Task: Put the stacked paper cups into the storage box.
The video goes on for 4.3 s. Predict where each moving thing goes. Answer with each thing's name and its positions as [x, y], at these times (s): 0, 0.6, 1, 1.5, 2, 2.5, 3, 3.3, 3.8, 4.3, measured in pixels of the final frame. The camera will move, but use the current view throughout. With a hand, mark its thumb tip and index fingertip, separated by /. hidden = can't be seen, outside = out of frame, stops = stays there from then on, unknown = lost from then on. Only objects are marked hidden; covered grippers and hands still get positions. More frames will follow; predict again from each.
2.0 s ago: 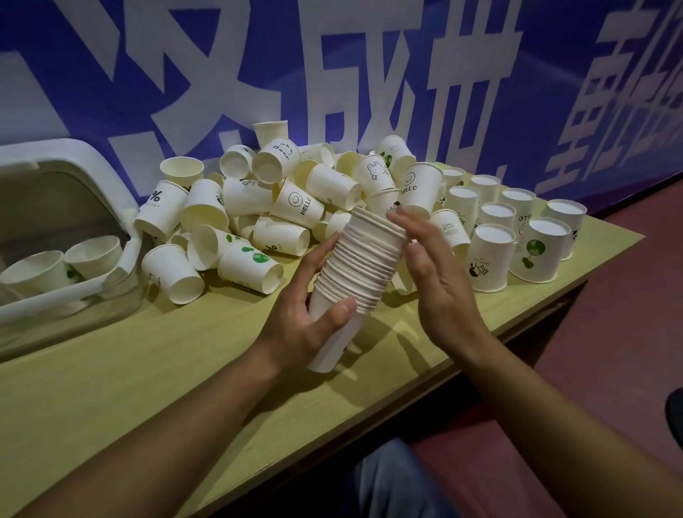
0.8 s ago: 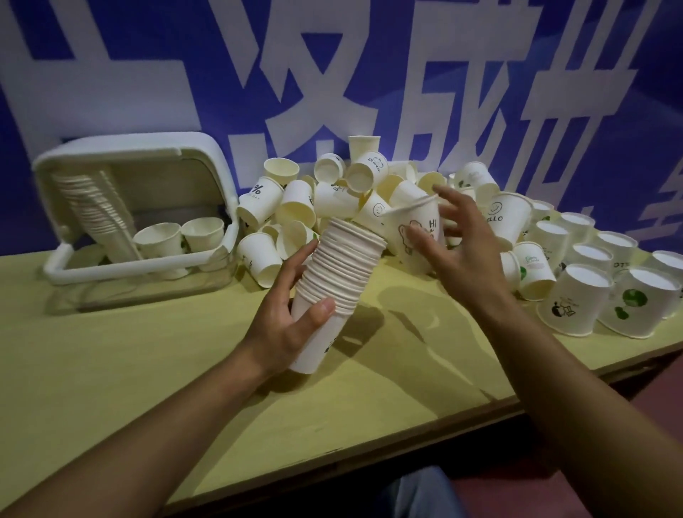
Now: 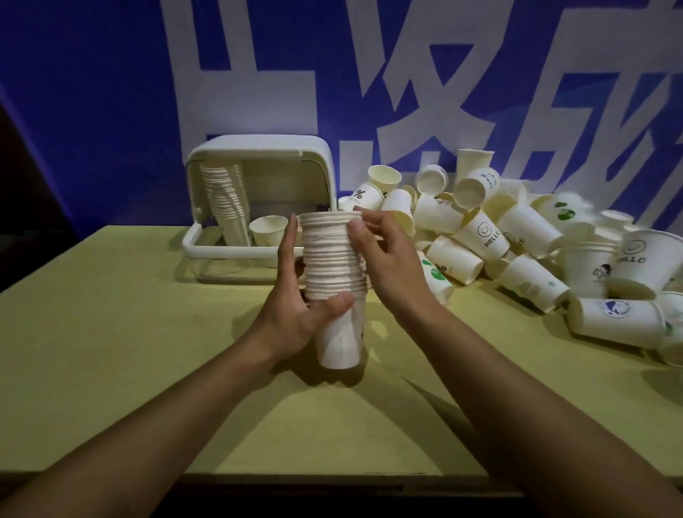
tall stack of nested white paper cups: [335, 290] [264, 171] [267, 182] [269, 212] [273, 216] [275, 198] [275, 198] [275, 198] [275, 221] [271, 213]
paper cup with green leaf print: [433, 280] [433, 280] [433, 280] [433, 280] [411, 268] [380, 261] [322, 199] [276, 153] [268, 178] hidden
left hand: [361, 297]/[294, 214] [285, 194]/[214, 124] [282, 204]/[231, 152] [278, 230]/[239, 175] [280, 236]/[240, 176] [322, 228]/[316, 207] [319, 184]/[305, 165] [282, 152]/[255, 128] [281, 180]/[256, 181] [288, 209]/[236, 182]
right hand: [354, 218]/[353, 209] [345, 275]/[336, 268] [345, 278]/[335, 272] [340, 286]/[329, 281] [405, 270]/[415, 239] [374, 248]/[400, 218] [363, 257]/[364, 231] [353, 271]/[350, 247] [352, 275]/[348, 252] [345, 282]/[340, 268]

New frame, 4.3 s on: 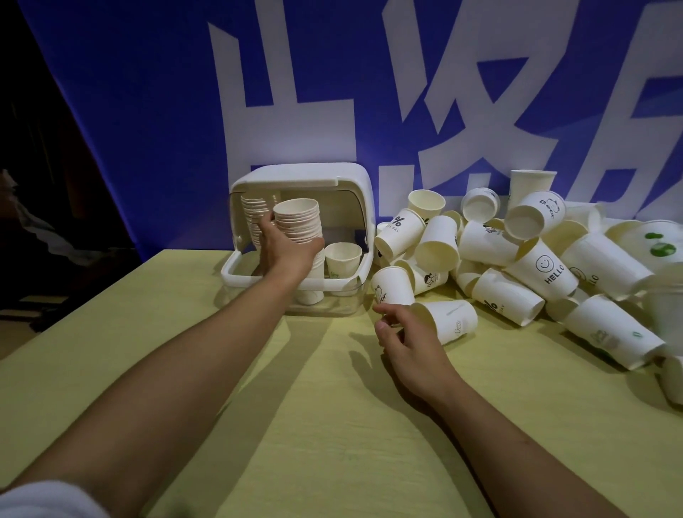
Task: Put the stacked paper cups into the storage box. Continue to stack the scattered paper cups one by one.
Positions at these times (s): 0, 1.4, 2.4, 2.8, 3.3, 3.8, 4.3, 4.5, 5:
tall stack of nested white paper cups: [302, 246] [300, 232] [300, 232] [300, 232] [300, 232] [300, 232] hidden hidden hidden
paper cup with green leaf print: [446, 320] [451, 317] [392, 325] [333, 307] [378, 342] [646, 410] outside outside outside
paper cup with black cartoon drawing: [393, 287] [393, 287] [393, 287] [393, 287] [427, 318] outside outside hidden hidden
left hand: [322, 239]/[272, 213] [370, 307]/[361, 285] [392, 315]/[383, 275] [341, 281]/[320, 254] [396, 322]/[387, 278] outside/[668, 283] outside outside outside
right hand: [378, 321]/[373, 304] [384, 309]/[369, 309] [420, 308]/[421, 280] [404, 285]/[406, 272] [426, 315]/[439, 271] outside outside outside outside

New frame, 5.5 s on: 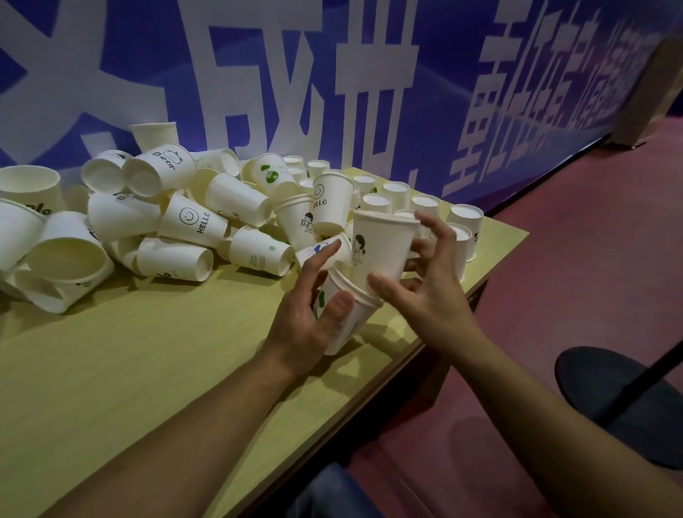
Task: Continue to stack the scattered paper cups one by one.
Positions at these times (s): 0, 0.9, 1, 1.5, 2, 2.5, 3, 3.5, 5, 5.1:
paper cup with green leaf print: [344, 315] [345, 311] [345, 311] [347, 316] [325, 303] [334, 309] [338, 312] [340, 316] [337, 310] [339, 316]
paper cup with cartoon girl print: [381, 249] [360, 277] hidden hidden hidden hidden hidden hidden hidden hidden
paper cup with green leaf print: [457, 248] [428, 258] [417, 263] [408, 243] [330, 260] hidden hidden hidden hidden hidden
paper cup with round blue logo: [406, 229] [406, 229] [406, 229] [406, 229] [406, 229] [406, 237] [418, 264] [408, 230] [347, 265] hidden
paper cup with panda print: [465, 226] [465, 226] [465, 226] [465, 226] [465, 226] [465, 226] [465, 226] [465, 226] [417, 222] [400, 225]
left hand: [352, 287]/[340, 235] [352, 285]/[344, 246] [353, 286]/[344, 246] [357, 292]/[350, 252] [326, 271]/[316, 233] [337, 274]/[329, 242] [341, 281]/[335, 244] [345, 284]/[339, 245] [338, 280]/[331, 239] [345, 285]/[339, 241]
right hand: [370, 275]/[414, 215] [419, 251]/[448, 245] [413, 266]/[443, 237] [409, 258]/[433, 188] [364, 276]/[355, 251] [398, 231]/[409, 230] [409, 268]/[427, 220] [403, 239]/[423, 191] [426, 229]/[452, 203] [412, 234]/[436, 207]

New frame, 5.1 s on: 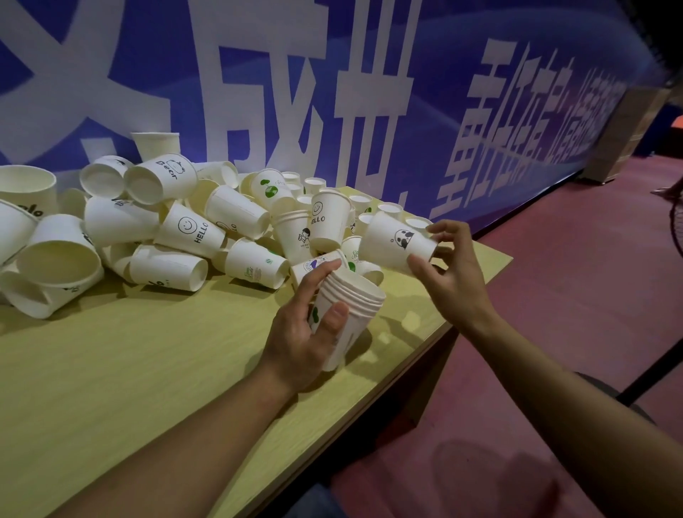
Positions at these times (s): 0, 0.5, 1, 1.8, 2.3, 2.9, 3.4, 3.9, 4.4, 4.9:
paper cup with green leaf print: [338, 331] [327, 323] [292, 301] [285, 300] [268, 295] [186, 338] [196, 339] [196, 347] stops
paper cup with panda print: [397, 245] [338, 242] [279, 241] hidden hidden hidden hidden hidden hidden hidden
paper cup with HELLO smiley: [329, 220] [329, 220] [329, 220] [302, 187] [253, 225] hidden hidden hidden hidden hidden
nested paper cups with cartoon girl print: [293, 236] [293, 236] [293, 236] [293, 236] [292, 234] [290, 231] [283, 213] [202, 249] [192, 269] hidden
paper cup with round blue logo: [318, 266] [318, 266] [318, 266] [318, 266] [318, 266] [318, 266] [318, 266] [318, 266] [295, 295] [269, 259]
left hand: [346, 301]/[340, 258] [332, 292]/[311, 238] [289, 266]/[260, 221] [283, 264]/[261, 231] [257, 249]/[228, 203] [179, 288]/[158, 257] [196, 294]/[179, 253] [203, 299]/[150, 239] [185, 293]/[160, 251] [199, 297]/[178, 249]
right hand: [409, 254]/[431, 230] [362, 268]/[370, 211] [332, 230]/[318, 228] [307, 193]/[333, 153] [293, 234]/[283, 213] [278, 232]/[302, 200] [274, 223]/[294, 173] [214, 266]/[225, 207] [279, 305]/[270, 258] [265, 267]/[284, 202]

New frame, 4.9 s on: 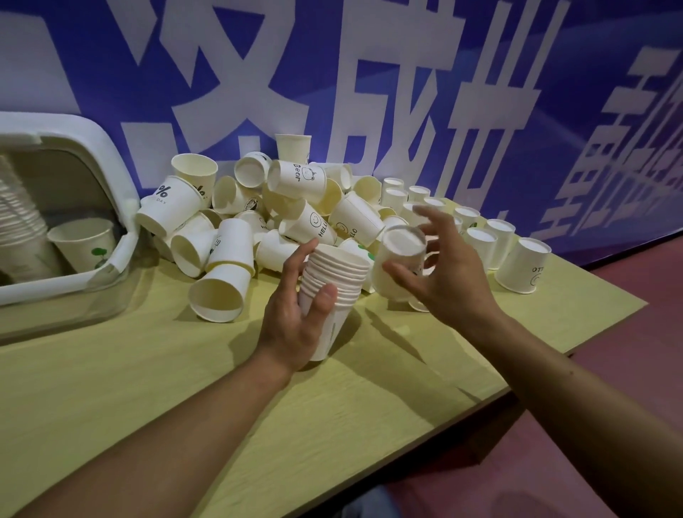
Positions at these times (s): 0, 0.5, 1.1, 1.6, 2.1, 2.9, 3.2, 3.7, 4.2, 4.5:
paper cup with green leaf print: [324, 330] [331, 335] [325, 332] [325, 333] [332, 336] [333, 336] [339, 340] [323, 329] [318, 330] [312, 335]
paper cup with round blue logo: [399, 260] [352, 226] [338, 252] hidden hidden hidden hidden hidden hidden hidden
paper cup with green leaf print: hidden hidden [417, 268] [411, 268] [375, 251] [367, 258] hidden hidden hidden hidden
paper cup with green leaf print: [469, 276] [469, 276] [469, 276] [469, 276] [458, 276] [447, 275] [436, 250] [337, 224] hidden hidden
left hand: [333, 283]/[320, 238] [343, 291]/[333, 239] [330, 282]/[316, 234] [335, 286]/[321, 234] [351, 296]/[335, 240] [347, 295]/[333, 240] [351, 297]/[339, 241] [328, 277]/[309, 223] [327, 275]/[302, 225] [321, 278]/[299, 227]
right hand: [385, 266]/[412, 208] [365, 252]/[388, 230] [391, 273]/[396, 251] [399, 282]/[414, 246] [399, 225]/[386, 190] [437, 274]/[449, 243] [434, 249]/[449, 211] [367, 235]/[361, 210] [401, 248]/[404, 221] [403, 264]/[405, 229]

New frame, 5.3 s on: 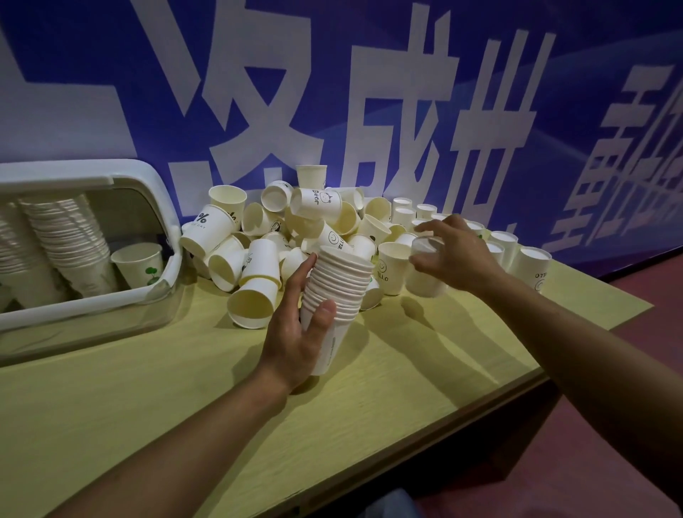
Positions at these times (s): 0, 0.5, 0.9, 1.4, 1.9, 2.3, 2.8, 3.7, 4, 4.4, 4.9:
paper cup with green leaf print: [323, 346] [350, 352] [336, 342] [315, 338] [315, 351] [293, 355] [173, 375] [150, 370] [155, 382] [168, 399] [131, 383]
paper cup with percent sign: [428, 266] [384, 227] [351, 247] hidden hidden hidden hidden hidden hidden hidden hidden
paper cup with HELLO smiley: [393, 267] [393, 267] [393, 267] [393, 267] [393, 229] [308, 241] [173, 269] hidden hidden hidden hidden
paper cup with cartoon girl print: [254, 302] [254, 302] [254, 302] [254, 302] [254, 302] [254, 302] [254, 302] [253, 274] [264, 249] [221, 297] [162, 264]
left hand: [332, 300]/[317, 252] [365, 308]/[355, 259] [341, 296]/[322, 253] [318, 290]/[298, 250] [323, 306]/[306, 263] [302, 305]/[274, 255] [202, 325]/[134, 257] [177, 320]/[96, 257] [160, 305]/[136, 254] [194, 318]/[199, 273] [153, 306]/[125, 245]
right hand: [407, 257]/[415, 226] [393, 245]/[418, 218] [383, 268]/[378, 233] [387, 268]/[412, 235] [388, 228]/[412, 194] [315, 240]/[320, 208] [247, 271]/[246, 252] [241, 289]/[267, 245] [289, 251]/[296, 220] [237, 280]/[210, 270] [207, 251]/[182, 265]

